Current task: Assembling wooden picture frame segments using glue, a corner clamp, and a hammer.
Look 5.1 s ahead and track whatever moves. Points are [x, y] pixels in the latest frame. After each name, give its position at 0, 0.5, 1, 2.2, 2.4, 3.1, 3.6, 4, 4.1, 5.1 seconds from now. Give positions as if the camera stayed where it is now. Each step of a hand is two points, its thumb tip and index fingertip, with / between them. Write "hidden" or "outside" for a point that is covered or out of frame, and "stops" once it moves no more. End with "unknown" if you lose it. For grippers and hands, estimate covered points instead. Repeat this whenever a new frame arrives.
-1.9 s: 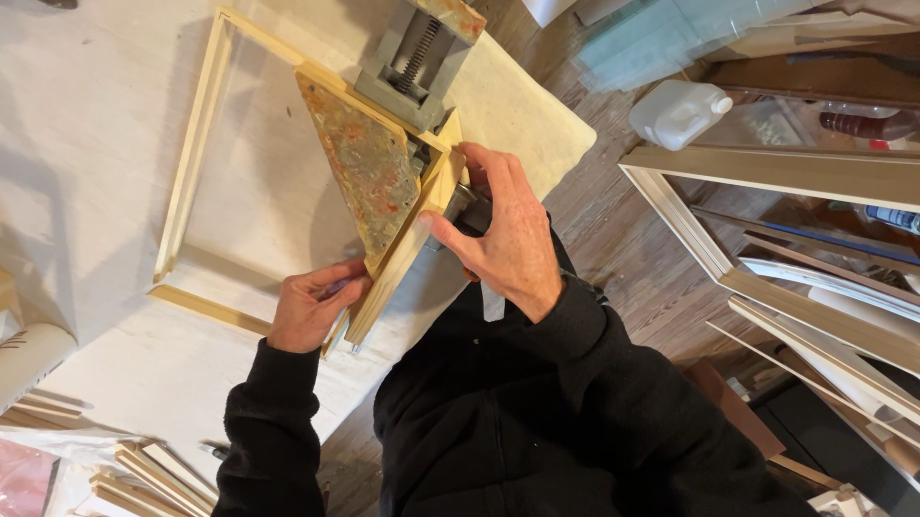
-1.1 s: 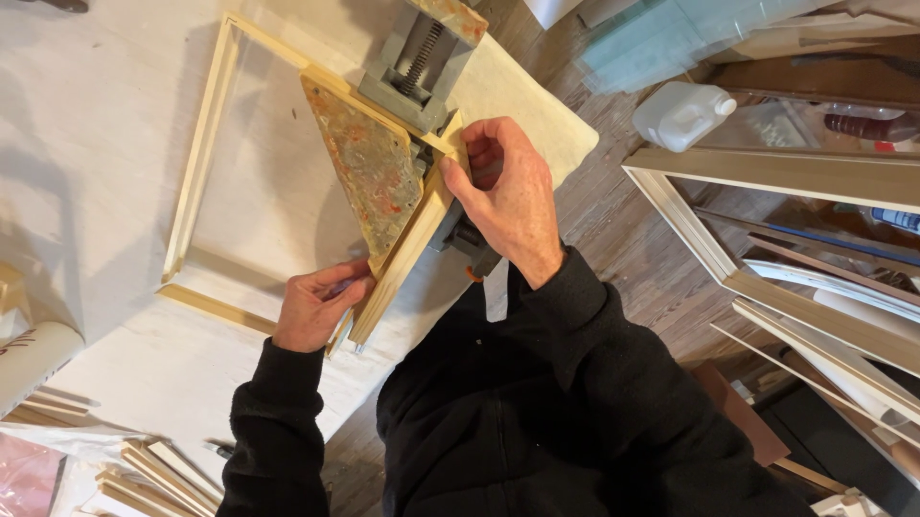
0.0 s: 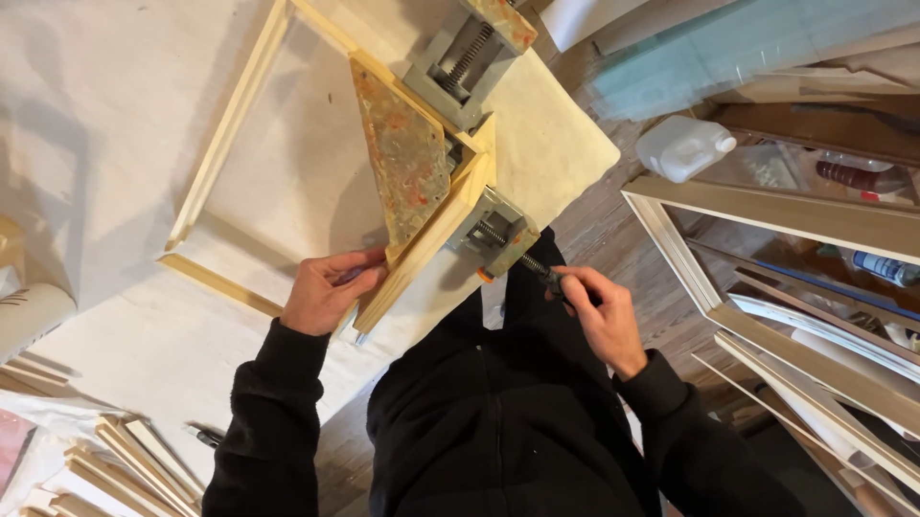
light wooden picture frame: [322, 172] [319, 172] [319, 174] [339, 182] stops
black clamp screw handle: [572, 290] [569, 295] [565, 291] [584, 299] [590, 283] [580, 273] [542, 328] stops
gray strip of brad nails: hidden hidden hidden [402, 332] [402, 332] [402, 332] [399, 335] [453, 432] [466, 444] [514, 475]
left hand: [375, 274]/[381, 252] [371, 276]/[377, 254] [369, 278]/[376, 255] [595, 285]/[590, 279] [608, 249]/[616, 274] [585, 252]/[584, 262] [410, 337]/[399, 332] [476, 418]/[459, 407] [486, 431]/[472, 417] [523, 466]/[525, 450]
right hand: [565, 281]/[554, 277] [553, 308]/[573, 275] [558, 303]/[570, 269] outside outside outside [485, 252]/[455, 246] [462, 423]/[438, 423] [467, 431]/[448, 433] [525, 461]/[513, 462]

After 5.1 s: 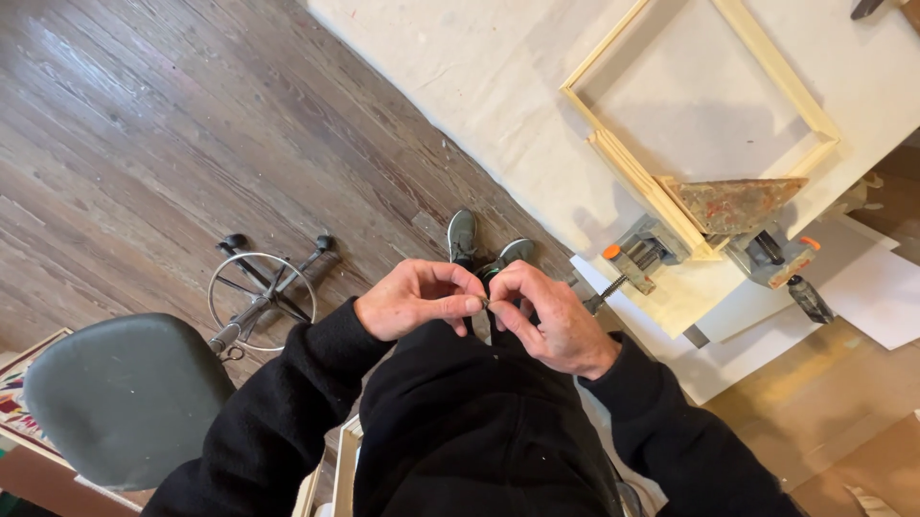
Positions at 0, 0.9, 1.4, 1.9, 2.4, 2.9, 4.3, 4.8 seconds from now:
gray strip of brad nails: [476, 300] [468, 292] [509, 296] [551, 268] [564, 180] [577, 173] stops
single small brad nail: hidden hidden hidden [624, 320] [751, 310] [734, 265] hidden hidden
left hand: [468, 303]/[477, 302] [469, 297]/[479, 291] [507, 304]/[514, 301] [547, 273]/[553, 271] [569, 199]/[578, 171] [724, 277]/[733, 268] [716, 276]/[725, 266] [714, 272]/[720, 267]
right hand: [493, 312]/[496, 301] [490, 304]/[482, 284] [529, 313]/[527, 295] [622, 322]/[617, 320] [761, 313]/[765, 308] [737, 282]/[741, 271] unknown

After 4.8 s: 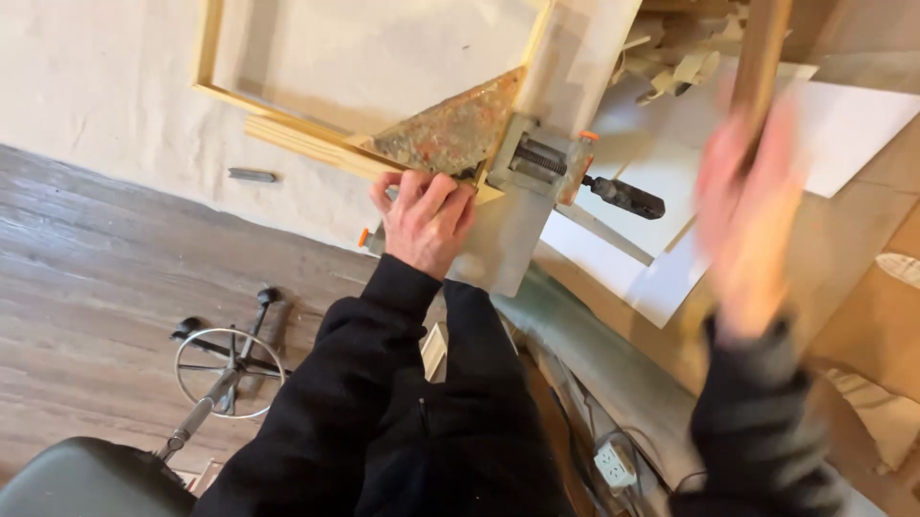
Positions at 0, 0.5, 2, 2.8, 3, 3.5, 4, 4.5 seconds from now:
wooden-handled hammer: [759, 72] [539, 272] [536, 275] [536, 265] [538, 253] [518, 246] [523, 239] [523, 254]
left hand: [469, 194]/[464, 187] [466, 199]/[462, 195] [455, 194]/[452, 190] [455, 177]/[464, 80] [458, 179]/[464, 86] [451, 174]/[460, 79] stops
right hand: [736, 114]/[730, 106] [537, 353]/[558, 314] [534, 357]/[553, 321] [529, 347]/[544, 319] [517, 339]/[532, 311] [505, 316]/[517, 288] [509, 318]/[525, 296] [512, 317]/[524, 294]

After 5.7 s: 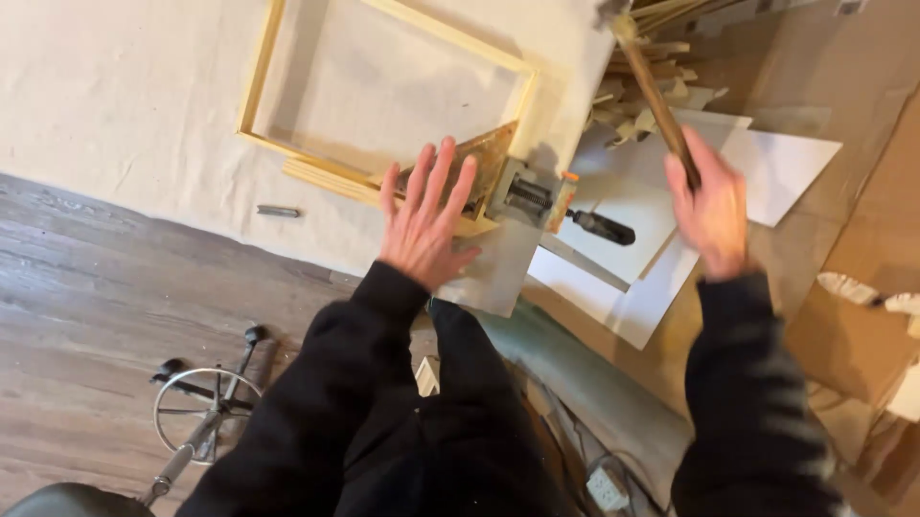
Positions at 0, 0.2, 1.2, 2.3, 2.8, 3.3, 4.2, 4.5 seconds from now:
paint-stained triangular plate: [471, 165] [471, 165] [471, 165] [471, 165] [471, 165] [471, 165] [471, 165] [454, 145]
black clamp screw handle: hidden [410, 305] [386, 318] [397, 345] [395, 346] [387, 351] [381, 282] [379, 252]
black clamp screw handle: [605, 228] [605, 228] [613, 226] [622, 215] [617, 218] [615, 225] [587, 216] [587, 216]
wooden-handled hammer: [654, 98] [649, 9] [680, 39] stops
left hand: [476, 253]/[466, 159] [438, 301]/[390, 254] [410, 313]/[397, 331] [386, 336]/[411, 347] [414, 346]/[386, 334] [372, 337]/[401, 362] [450, 214]/[413, 131] [447, 192]/[424, 108]
right hand: [668, 160]/[681, 131] [676, 67]/[689, 24] [593, 238]/[599, 243] [623, 219]/[621, 215] [640, 201]/[610, 235] [615, 233]/[632, 219] [605, 224]/[635, 188] [574, 168]/[597, 137]

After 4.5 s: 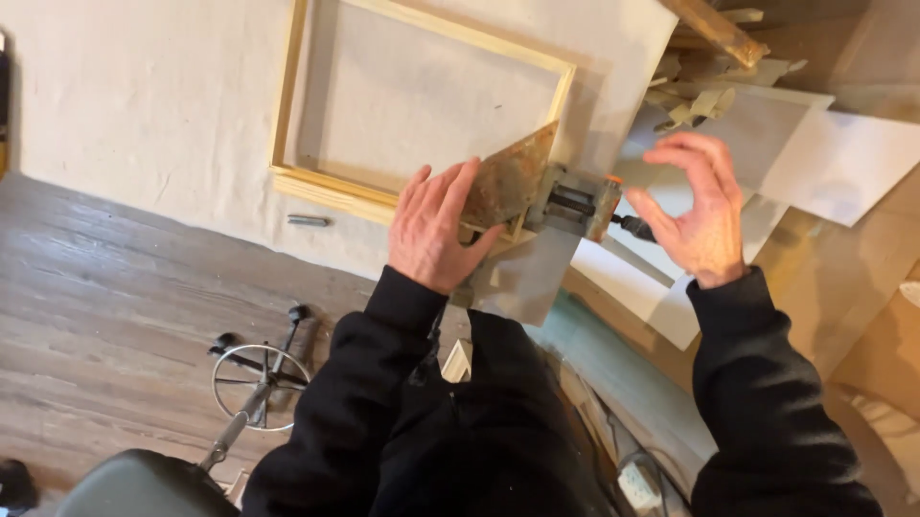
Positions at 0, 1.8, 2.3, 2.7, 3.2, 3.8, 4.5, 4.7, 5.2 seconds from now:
light wooden picture frame: [420, 115] [459, 24] [457, 16] [449, 23] [446, 4] [446, 4] [446, 4] [446, 4] [419, 26]
paint-stained triangular plate: [500, 184] [493, 47] [493, 47] [493, 47] [493, 47] [508, 62] [513, 96] [514, 90] [488, 110]
loose wooden moulding strip: [359, 203] [359, 203] [359, 203] [359, 203] [359, 203] [359, 203] [359, 203] [359, 203] [371, 172]
right hand: [631, 189]/[656, 155] [522, 178]/[543, 135] [297, 137]/[345, 65] [331, 113]/[333, 95] [346, 198]/[345, 171] [572, 64]/[587, 52] [568, 60]/[574, 44] [516, 112]/[525, 51] [503, 163]/[476, 90]

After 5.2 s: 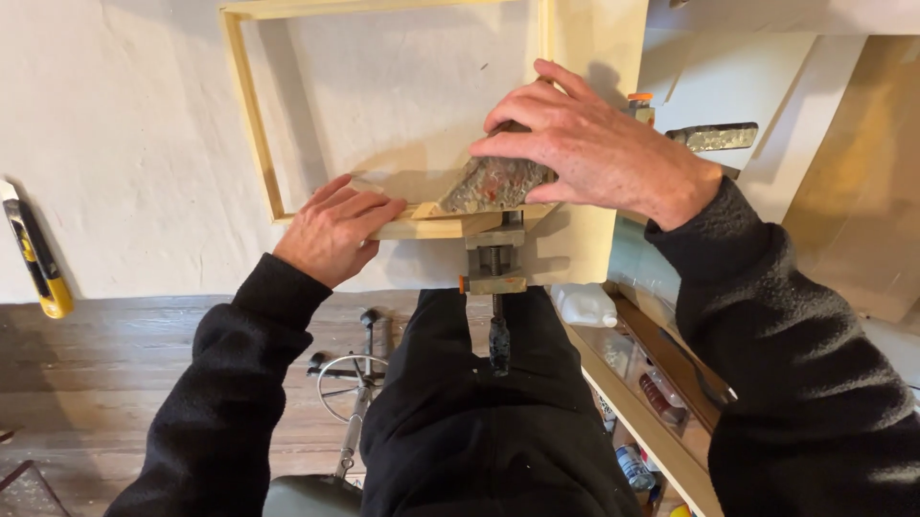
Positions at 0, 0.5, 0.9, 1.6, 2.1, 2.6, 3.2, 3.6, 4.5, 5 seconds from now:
paint-stained triangular plate: [496, 175] [492, 172] [494, 172] [500, 168] [507, 146] stops
loose wooden moulding strip: [417, 228] [415, 225] [424, 225] [454, 220] [451, 221] [454, 222] [443, 217] [443, 225] [445, 221] [456, 216]
left hand: [374, 241]/[403, 200] [371, 246]/[403, 202] [383, 245]/[403, 226] [432, 256]/[463, 234] [433, 249]/[464, 226] [426, 250]/[464, 227] [416, 221]/[431, 200] [381, 212]/[396, 202] [477, 239]/[498, 215] [476, 239]/[496, 219]
right hand: [533, 208]/[478, 154] [529, 205]/[473, 150] [519, 193]/[482, 153] [515, 192]/[485, 154] [568, 93]/[583, 57] [561, 68]/[563, 43] [530, 237]/[512, 188] [535, 236]/[508, 188] [535, 238]/[514, 185] [490, 354]/[514, 325]

